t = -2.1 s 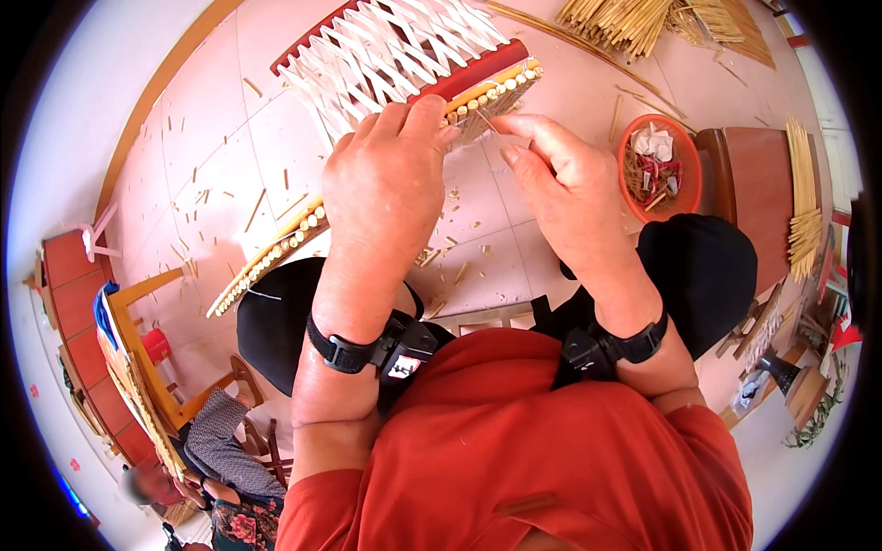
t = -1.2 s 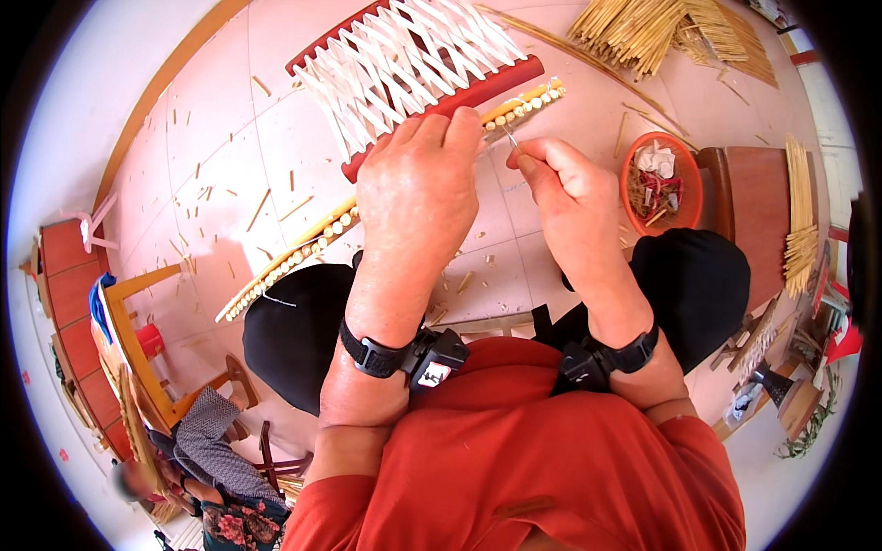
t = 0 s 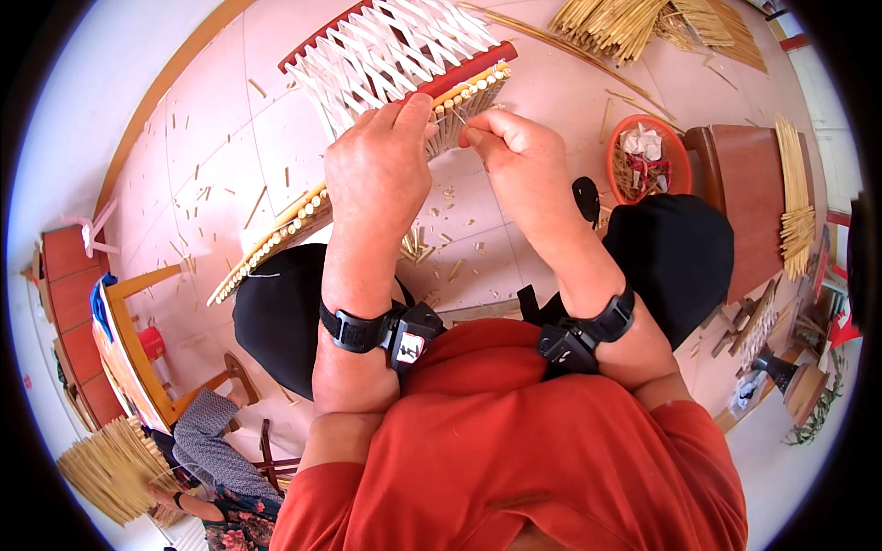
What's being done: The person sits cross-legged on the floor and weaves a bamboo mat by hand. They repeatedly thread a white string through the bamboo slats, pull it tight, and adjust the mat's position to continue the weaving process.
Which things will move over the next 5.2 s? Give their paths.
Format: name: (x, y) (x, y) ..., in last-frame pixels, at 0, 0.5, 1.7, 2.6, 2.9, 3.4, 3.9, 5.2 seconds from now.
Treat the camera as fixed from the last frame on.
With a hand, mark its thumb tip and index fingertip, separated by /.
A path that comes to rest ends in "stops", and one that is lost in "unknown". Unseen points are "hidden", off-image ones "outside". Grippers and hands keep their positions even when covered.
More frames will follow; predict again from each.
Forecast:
bamboo slat mat: (317, 207) (319, 207) (319, 214) (378, 195) (388, 188) (380, 180) hidden (421, 145)
metal needle: (460, 118) (456, 115) (433, 97) hidden hidden hidden hidden hidden
left hand: (429, 128)/(421, 109) (431, 127)/(424, 109) (428, 135)/(422, 119) (474, 107)/(467, 99) (481, 110)/(474, 101) (357, 120)/(353, 95) unknown
right hand: (475, 134)/(465, 138) (476, 134)/(462, 134) (463, 121)/(467, 120) (512, 86)/(518, 87) (501, 89)/(521, 72) (576, 84)/(579, 49) (574, 55)/(556, 42) (526, 120)/(516, 81)

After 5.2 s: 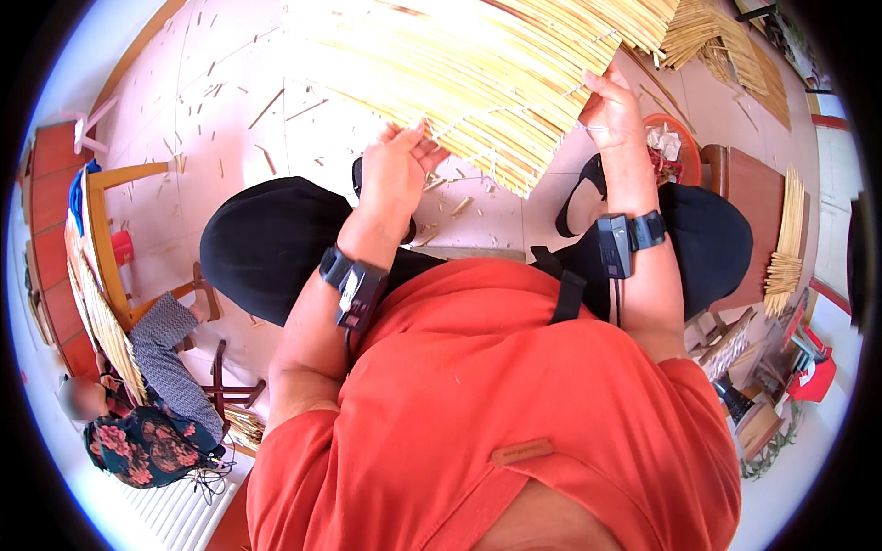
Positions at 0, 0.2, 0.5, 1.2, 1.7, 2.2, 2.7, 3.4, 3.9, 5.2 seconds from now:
bamboo slat mat: (482, 62) (467, 47) (474, 35) (483, 36) (489, 76) (498, 42) (494, 36) (485, 30) outside outside
white string: (513, 107) (513, 107) (461, 79) (460, 82) (459, 86) (562, 28) (540, 48) hidden hidden outside
left hand: (419, 122)/(424, 115) (411, 82)/(419, 79) (422, 87)/(449, 109) (442, 84)/(459, 104) (450, 96)/(462, 111) (459, 96)/(467, 109) (473, 115)/(480, 113) (435, 76)/(454, 83) outside outside
right hand: (585, 71)/(581, 39) (573, 58)/(590, 39) (484, 105)/(479, 97) (451, 98)/(450, 95) outside outside (490, 98)/(490, 92) (483, 106)/(500, 93) (585, 17)/(600, 27) outside/(558, 12)

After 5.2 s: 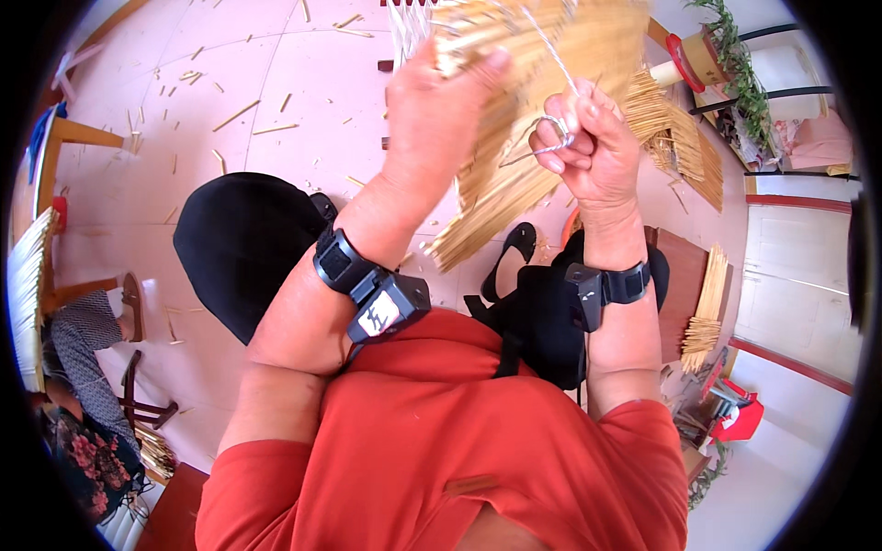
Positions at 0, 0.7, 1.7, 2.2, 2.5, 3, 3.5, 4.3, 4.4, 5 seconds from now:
bamboo slat mat: (531, 90) (459, 94) (453, 118) (479, 118) (480, 120) (480, 120) (485, 110) stops
metal needle: (518, 160) (505, 96) hidden hidden hidden hidden (446, 163) stops
white string: (551, 58) hidden (458, 116) (506, 117) (507, 129) (491, 132) (471, 120) (438, 172) stops
left hand: (501, 58)/(489, 39) (406, 204)/(411, 204) (428, 155)/(426, 161) (424, 142)/(427, 153) (392, 141)/(409, 152) (399, 156)/(414, 164) (438, 182)/(445, 182) (446, 184)/(448, 179) stops
right hand: (587, 98)/(579, 125) (533, 87)/(521, 93) (468, 65)/(469, 81) (549, 79)/(552, 90) (547, 105)/(543, 108) (537, 140)/(528, 128) (467, 157)/(466, 162) (470, 157)/(469, 164) (469, 157)/(469, 163) (464, 155)/(465, 156)

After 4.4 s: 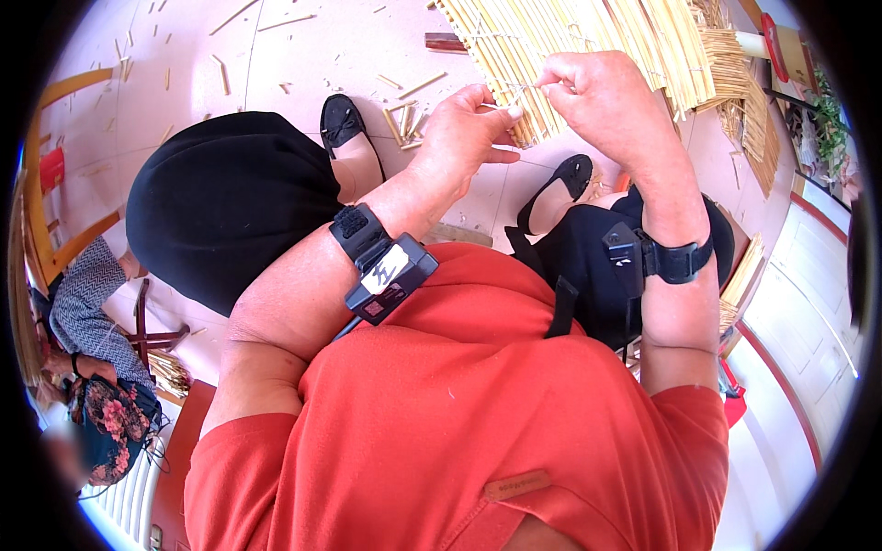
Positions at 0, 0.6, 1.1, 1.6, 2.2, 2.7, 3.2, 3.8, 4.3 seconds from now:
white string: (507, 94) (508, 94) (515, 94) hidden hidden hidden hidden hidden (550, 57)
left hand: (515, 110)/(516, 102) (516, 109)/(518, 100) (527, 106)/(519, 104) (529, 107)/(522, 102) (528, 107)/(523, 102) (528, 110)/(526, 100) (535, 109)/(532, 99) (524, 103)/(528, 90) (450, 23)/(460, 37)
right hand: (557, 86)/(554, 93) (552, 82)/(549, 82) (530, 91)/(534, 73) (530, 90)/(534, 74) (533, 88)/(533, 72) (517, 102)/(520, 82) (530, 89)/(530, 73) (502, 87)/(509, 56) (611, 127)/(614, 124)

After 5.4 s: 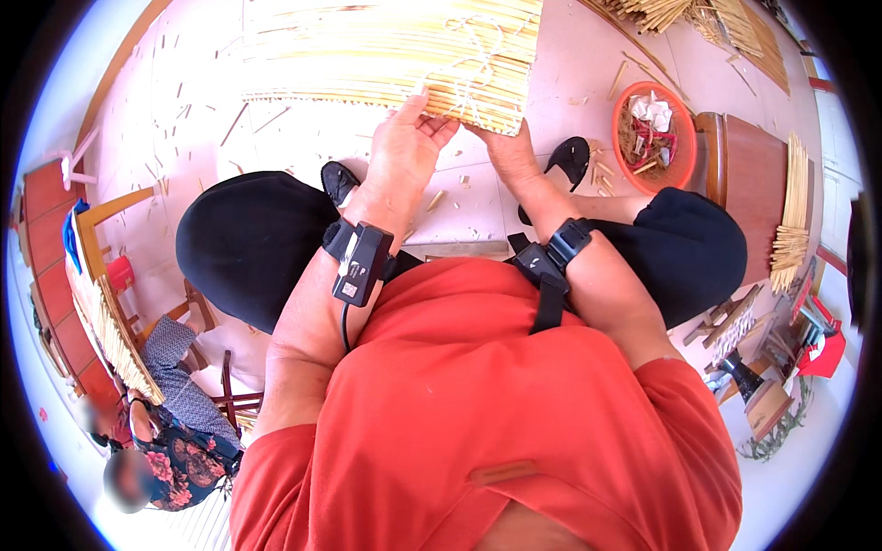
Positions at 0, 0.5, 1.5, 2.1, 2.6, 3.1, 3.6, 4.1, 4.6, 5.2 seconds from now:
bamboo slat mat: (407, 48) (413, 47) (413, 42) (413, 42) (413, 42) (412, 49) (416, 51) (416, 42) outside outside
metal needle: hidden hidden hidden (507, 145) (505, 181) hidden hidden hidden hidden hidden
white string: (471, 58) (471, 58) (482, 81) (448, 77) (451, 71) (459, 67) (463, 60) (484, 50) stops
left hand: (419, 90)/(426, 90) (423, 87)/(428, 91) (499, 121)/(504, 106) (465, 141)/(470, 143) (475, 109)/(485, 106) (482, 107)/(487, 114) (479, 104)/(490, 108) (434, 129)/(441, 127) (439, 77)/(450, 29) unknown
right hand: (462, 117)/(467, 97) (453, 115)/(459, 87) (530, 152)/(534, 154) (519, 144)/(522, 148) (519, 163)/(523, 168) (567, 117)/(559, 115) (568, 112)/(561, 114) (584, 114)/(585, 117) (596, 115)/(599, 122) (618, 122)/(609, 122)

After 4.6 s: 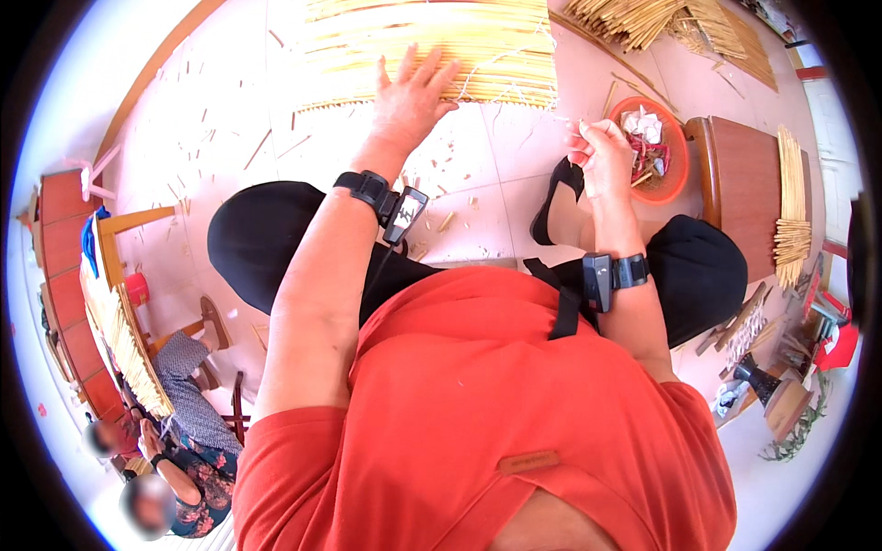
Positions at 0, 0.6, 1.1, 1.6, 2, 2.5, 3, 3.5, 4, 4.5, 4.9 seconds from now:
bamboo slat mat: (427, 34) outside (318, 72) (414, 89) (438, 85) (453, 73) (455, 75) stops
white string: (482, 63) (482, 63) (482, 63) (612, 133) (501, 33) (494, 52) stops
left hand: (446, 102)/(453, 60) outside (166, 21)/outside (400, 50)/(406, 30) (439, 38)/(430, 24) (452, 36)/(435, 31) (447, 34)/(437, 26) (450, 37)/(440, 28) stops
right hand: (583, 125)/(586, 131) (589, 114)/(583, 116) (593, 103)/(581, 107) (768, 272)/(758, 264) (518, 44)/(515, 43) (507, 71)/(497, 45) (505, 72)/(495, 45) (506, 70)/(496, 44) (503, 71)/(493, 44) (502, 70)/(493, 45) (495, 61)/(488, 42)

